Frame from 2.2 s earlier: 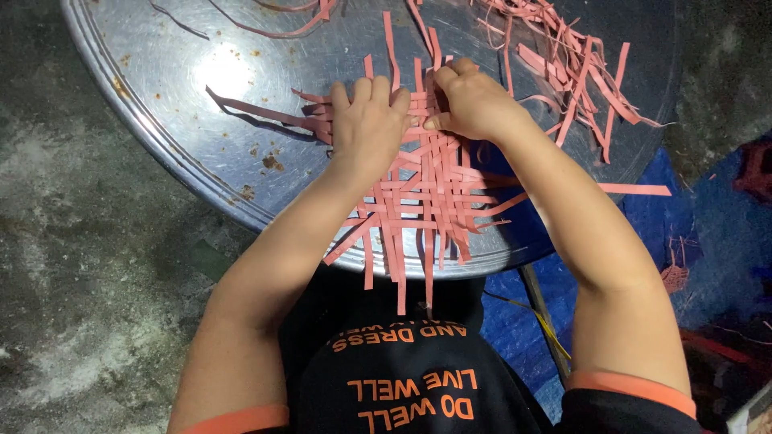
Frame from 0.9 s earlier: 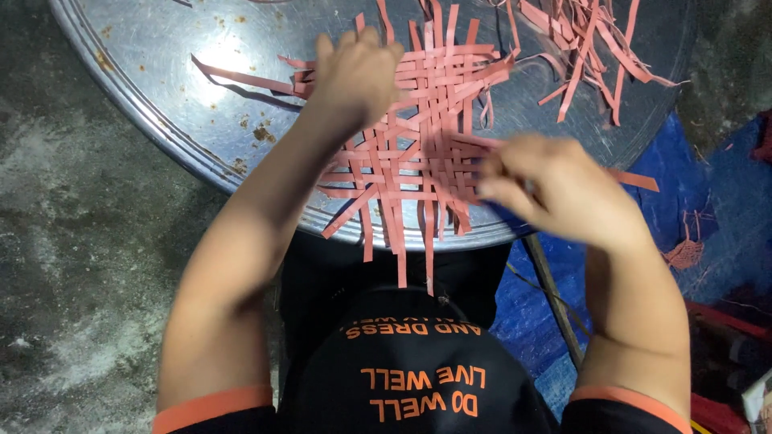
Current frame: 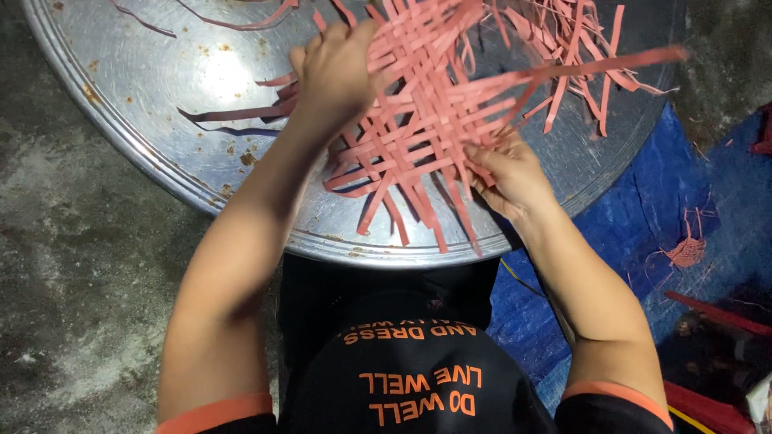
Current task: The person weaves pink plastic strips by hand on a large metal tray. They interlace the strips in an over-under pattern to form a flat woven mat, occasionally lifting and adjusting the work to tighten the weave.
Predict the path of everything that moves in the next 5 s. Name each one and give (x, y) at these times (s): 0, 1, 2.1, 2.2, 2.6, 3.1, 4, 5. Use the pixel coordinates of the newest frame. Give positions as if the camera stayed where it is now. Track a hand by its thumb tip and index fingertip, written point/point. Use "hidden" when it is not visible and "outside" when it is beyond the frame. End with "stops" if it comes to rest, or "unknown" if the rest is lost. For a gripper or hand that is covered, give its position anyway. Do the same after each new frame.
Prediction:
pink woven strip mat: (408, 101) (409, 85) (401, 98) (396, 98) (398, 147) (395, 134) stops
left hand: (391, 71)/(373, 30) (363, 50)/(341, 9) (359, 66)/(308, 83) (343, 60)/(306, 73) (403, 114)/(353, 63) (391, 132)/(366, 88) (383, 131)/(377, 74) (438, 98)/(422, 39)
right hand: (467, 151)/(480, 139) (504, 125)/(512, 130) (515, 102)/(527, 106) (491, 125)/(497, 104) (438, 223)/(430, 222) (618, 74)/(600, 75) unknown

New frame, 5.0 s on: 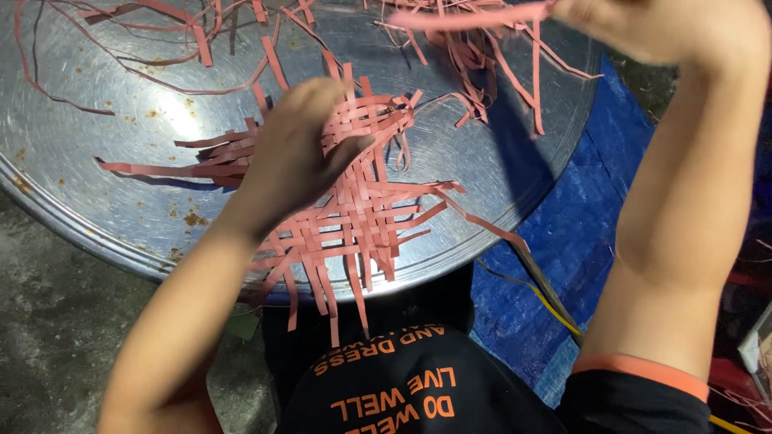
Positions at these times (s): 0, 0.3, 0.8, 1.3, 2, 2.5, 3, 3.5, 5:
single pink plastic strip: hidden (386, 80) (351, 166) (354, 208) (433, 33) (374, 59) (385, 124) (382, 155) (427, 68)
left hand: (374, 143)/(349, 89) (340, 86)/(366, 105) (306, 62)/(309, 127) (245, 16)/(257, 101) outside outside/(308, 11) outside/(309, 48) outside/(306, 47) outside/(348, 9)

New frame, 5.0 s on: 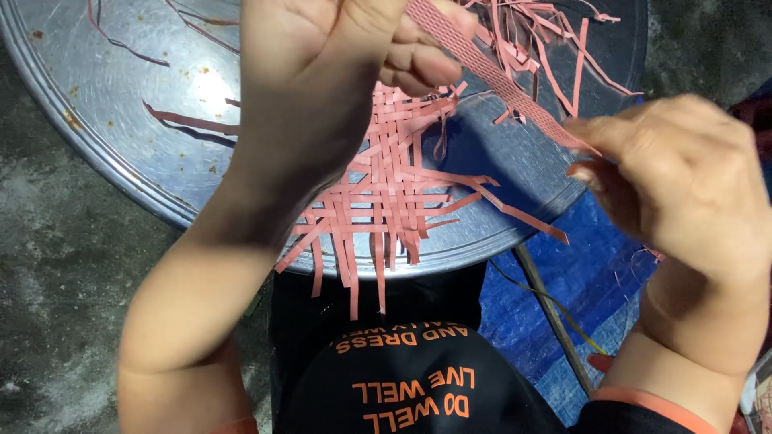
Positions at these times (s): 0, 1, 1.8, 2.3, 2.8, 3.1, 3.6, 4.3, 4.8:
pink woven strip mat: (364, 163) (373, 161) (372, 153) (388, 117) (408, 74) (416, 80) (419, 85) (409, 104) (385, 119)
single pink plastic strip: (489, 75) (499, 124) (518, 115) (652, 75) (686, 78) (699, 84) (704, 77) (698, 70) (590, 41)
left hand: outside/(428, 9) (352, 147)/(349, 139) (390, 108)/(351, 91) unknown
right hand: (577, 166)/(583, 129) (477, 199)/(473, 176) (489, 194)/(494, 161) (537, 154)/(555, 119) (562, 105)/(574, 96) (593, 89)/(601, 88) (607, 79)/(610, 82) (599, 76)/(602, 80) (513, 83)/(521, 89)

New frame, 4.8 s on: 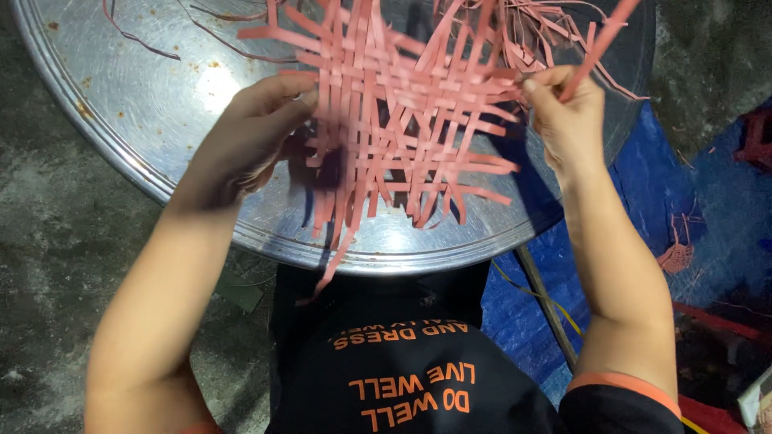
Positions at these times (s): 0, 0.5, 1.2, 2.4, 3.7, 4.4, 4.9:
pink woven strip mat: (398, 115) (382, 131) (398, 128) stops
single pink plastic strip: (603, 42) (557, 35) (455, 67) (431, 111) (437, 120) (459, 86) (434, 3)
left hand: (316, 98)/(325, 93) (351, 134)/(333, 130) (404, 158)/(405, 122) (421, 105)/(402, 76) (426, 119)/(414, 75) (425, 111)/(412, 76) (427, 113)/(430, 79)
right hand: (525, 83)/(533, 89) (517, 89)/(528, 77) (495, 118)/(492, 108) (480, 121)/(463, 107) (490, 126)/(466, 109) (478, 103)/(472, 95) (497, 39)/(477, 32)

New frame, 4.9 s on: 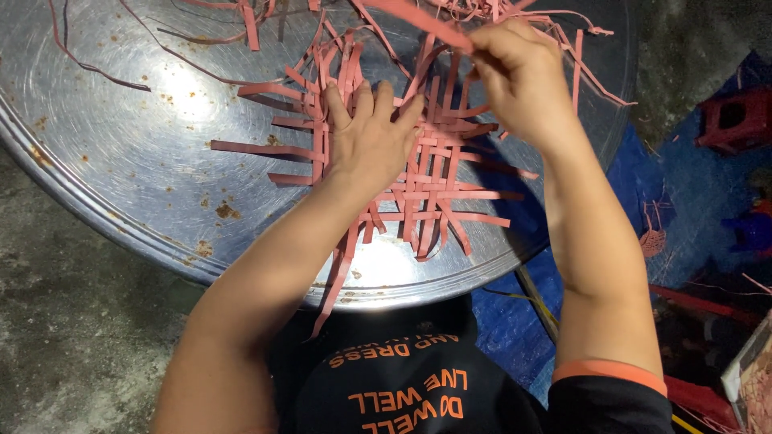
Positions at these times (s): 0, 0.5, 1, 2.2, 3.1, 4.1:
single pink plastic strip: (420, 20) (445, 19) (433, 31) (419, 42) (466, 44) (432, 111)
left hand: (415, 131)/(416, 95) (415, 134)/(414, 103) (413, 135)/(414, 104) (406, 146)/(444, 134) (414, 155)/(438, 147) (427, 158)/(439, 147)
right hand: (487, 57)/(466, 50) (462, 45)/(469, 53) (450, 62)/(450, 72) (474, 78)/(473, 85) (477, 73)/(477, 75) (490, 111)/(484, 102)

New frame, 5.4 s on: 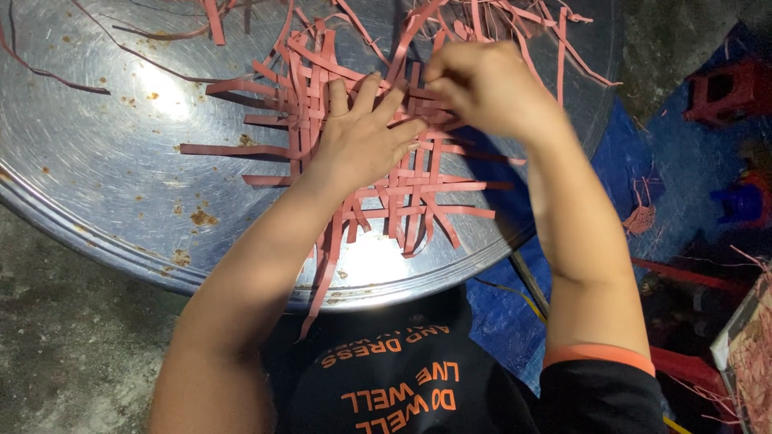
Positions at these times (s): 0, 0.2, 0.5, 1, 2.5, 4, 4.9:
single pink plastic strip: (359, 77) (356, 77) (359, 84) (400, 40) (402, 42) (403, 41) (322, 56)
left hand: (413, 142)/(420, 123) (413, 141)/(414, 127) (407, 137)/(409, 128) (400, 109)/(398, 116) (397, 68)/(400, 69) (388, 84)/(400, 58) (386, 75)/(416, 62)
right hand: (440, 82)/(437, 81) (419, 102)/(413, 91) (415, 98)/(410, 90) (425, 75)/(431, 85) (426, 80)/(428, 89) (424, 78)/(428, 88) (410, 96)/(423, 85)

